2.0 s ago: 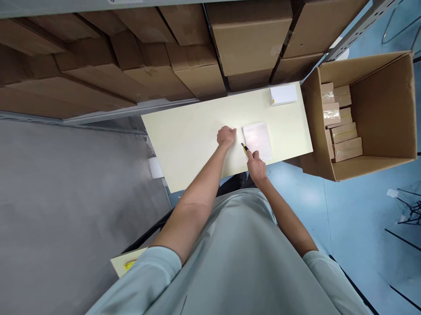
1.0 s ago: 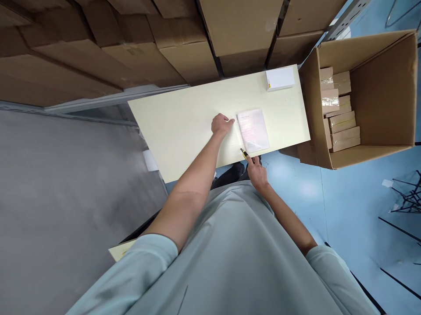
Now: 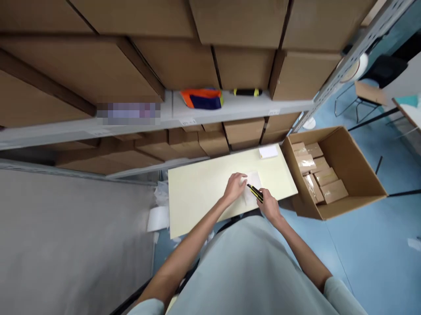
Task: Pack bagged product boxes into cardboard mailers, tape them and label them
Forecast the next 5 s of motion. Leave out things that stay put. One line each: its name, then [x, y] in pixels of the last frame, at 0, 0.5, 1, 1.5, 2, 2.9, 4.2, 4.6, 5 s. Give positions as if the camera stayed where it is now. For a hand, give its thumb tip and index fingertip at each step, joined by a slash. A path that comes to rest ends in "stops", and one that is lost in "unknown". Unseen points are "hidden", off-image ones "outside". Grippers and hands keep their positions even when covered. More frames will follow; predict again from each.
slim yellow and black utility knife: [257, 192] [253, 120] [246, 99] [253, 101] stops
stack of translucent plastic bags: [253, 185] [253, 185] [253, 185] [253, 185] [252, 184] [256, 177] [185, 193] [192, 196] [184, 189]
left hand: [244, 180]/[248, 178] [249, 130]/[253, 123] [245, 125]/[248, 119] [241, 191]/[240, 189] [252, 192]/[249, 191] [246, 178]/[242, 183] [183, 200]/[183, 198] [173, 205]/[176, 203] [169, 201]/[168, 193]
right hand: [259, 200]/[258, 192] [256, 125]/[255, 119] [254, 103]/[251, 100] [262, 180]/[262, 178] [257, 183]/[260, 183] [259, 173]/[256, 170] [187, 199]/[193, 200] [192, 198]/[201, 197] [183, 189]/[192, 190]

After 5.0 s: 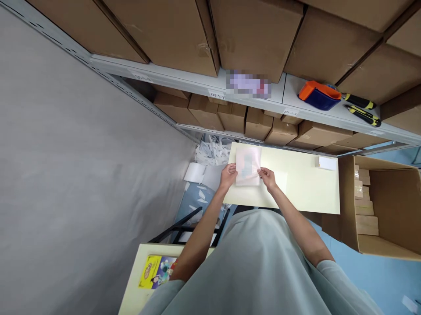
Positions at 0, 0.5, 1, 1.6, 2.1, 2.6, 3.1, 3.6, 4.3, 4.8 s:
stack of translucent plastic bags: [248, 165] [241, 159] stops
clear plastic film: hidden hidden [246, 169] [231, 247] outside outside outside outside hidden hidden
cardboard mailer box with white label: hidden hidden hidden outside outside outside outside outside [233, 250] [288, 190]
left hand: [237, 172]/[236, 164] [236, 164]/[234, 157] [239, 170]/[235, 165] [225, 263]/[226, 261] outside outside outside unknown
right hand: [257, 169]/[257, 171] [248, 159]/[248, 162] unknown

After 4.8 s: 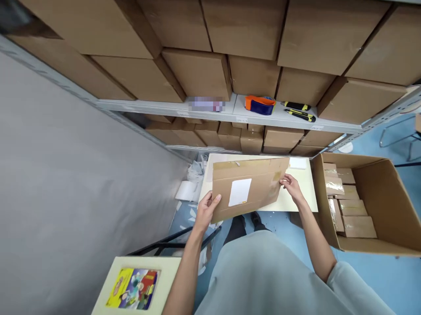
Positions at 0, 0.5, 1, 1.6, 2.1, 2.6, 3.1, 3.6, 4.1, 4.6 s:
cardboard mailer box with white label: [249, 187] [255, 179] [255, 178] [265, 171] [265, 173] [267, 174] [267, 173] [265, 172] [269, 171] [274, 173]
left hand: [221, 195]/[221, 191] [226, 181]/[229, 180] [233, 175]/[231, 172] [238, 175]/[236, 180] [247, 176]/[245, 180] [260, 189]/[257, 178] [247, 175]/[247, 162] [245, 173]/[246, 172] [246, 172]/[246, 171] [249, 175]/[249, 173]
right hand: [280, 180]/[281, 176] [282, 187]/[283, 186] [276, 189]/[276, 194] [291, 181]/[290, 188] [284, 183]/[282, 176] [276, 198]/[276, 185] [284, 180]/[285, 166] [282, 178]/[280, 175] [283, 176]/[280, 174] [287, 177]/[285, 176]

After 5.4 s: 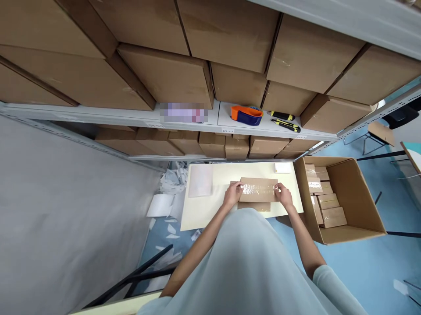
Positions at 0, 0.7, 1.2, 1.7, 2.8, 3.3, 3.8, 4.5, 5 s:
orange and blue tape dispenser: [247, 116] [247, 116] [240, 116] [240, 116] [272, 190] [269, 198] [268, 200] [264, 207] [277, 200]
left hand: [242, 188]/[244, 185] [235, 176]/[238, 172] [238, 129]/[242, 125] [239, 139]/[241, 135] [259, 188]/[256, 184] [261, 191]/[262, 189] [259, 194]/[260, 191] [253, 197]/[250, 184] [245, 188]/[242, 180]
right hand: [276, 189]/[275, 187] [268, 173]/[267, 171] [248, 124]/[246, 115] [246, 127]/[244, 122] [272, 195]/[270, 195] [270, 207]/[276, 207] [269, 210]/[275, 210] [267, 218]/[273, 215] [280, 208]/[286, 208]

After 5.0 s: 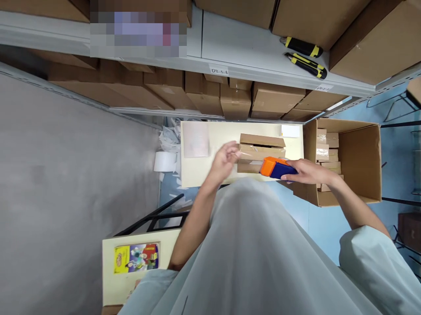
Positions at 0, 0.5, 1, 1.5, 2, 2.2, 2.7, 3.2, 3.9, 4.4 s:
cardboard mailer box with white label: [261, 152] [261, 152] [261, 152] [261, 152] [261, 152] [261, 152] [262, 154] [267, 153] stops
orange and blue tape dispenser: [278, 169] [279, 148] [274, 147] [274, 154] [274, 155] [273, 155] [275, 156] [275, 156] [304, 157] [302, 156]
left hand: [241, 153]/[238, 143] [229, 141]/[226, 137] [232, 143]/[227, 141] [234, 148]/[229, 144] [235, 151]/[232, 148] [239, 151]/[235, 148] [261, 169]/[247, 141] [260, 164]/[250, 142] [263, 165]/[250, 142] [264, 165]/[251, 142]
right hand: [281, 179]/[288, 179] [281, 156]/[287, 158] [275, 154]/[283, 156] [277, 159]/[281, 160] [275, 160]/[280, 162] [275, 161]/[281, 162] [277, 163]/[282, 164] [277, 161]/[282, 163] [310, 161]/[309, 166] [308, 160]/[306, 163]

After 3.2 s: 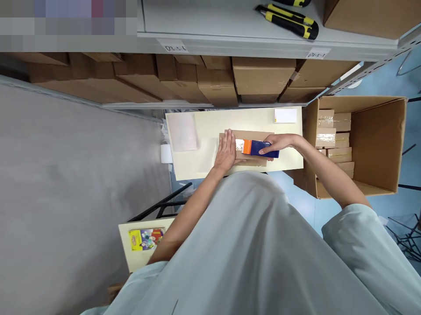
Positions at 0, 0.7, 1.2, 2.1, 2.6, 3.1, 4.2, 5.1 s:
cardboard mailer box with white label: [250, 146] [253, 144] [253, 145] [252, 144] [253, 145] [252, 146] [238, 154] [252, 144]
orange and blue tape dispenser: [261, 149] [300, 148] [299, 146] [290, 145] [294, 146] [300, 132] outside outside
left hand: [248, 157]/[235, 132] [251, 158]/[236, 132] [252, 158]/[237, 132] [254, 157]/[237, 132] [252, 158]/[237, 132] [251, 160]/[238, 129] [226, 85]/[202, 31] [250, 143]/[228, 127]
right hand: [257, 157]/[268, 157] [300, 155]/[302, 158] [299, 153]/[300, 155] [284, 155]/[289, 152] [283, 156]/[285, 152] [294, 141]/[305, 137] [211, 17]/[209, 11] [254, 139]/[272, 128]

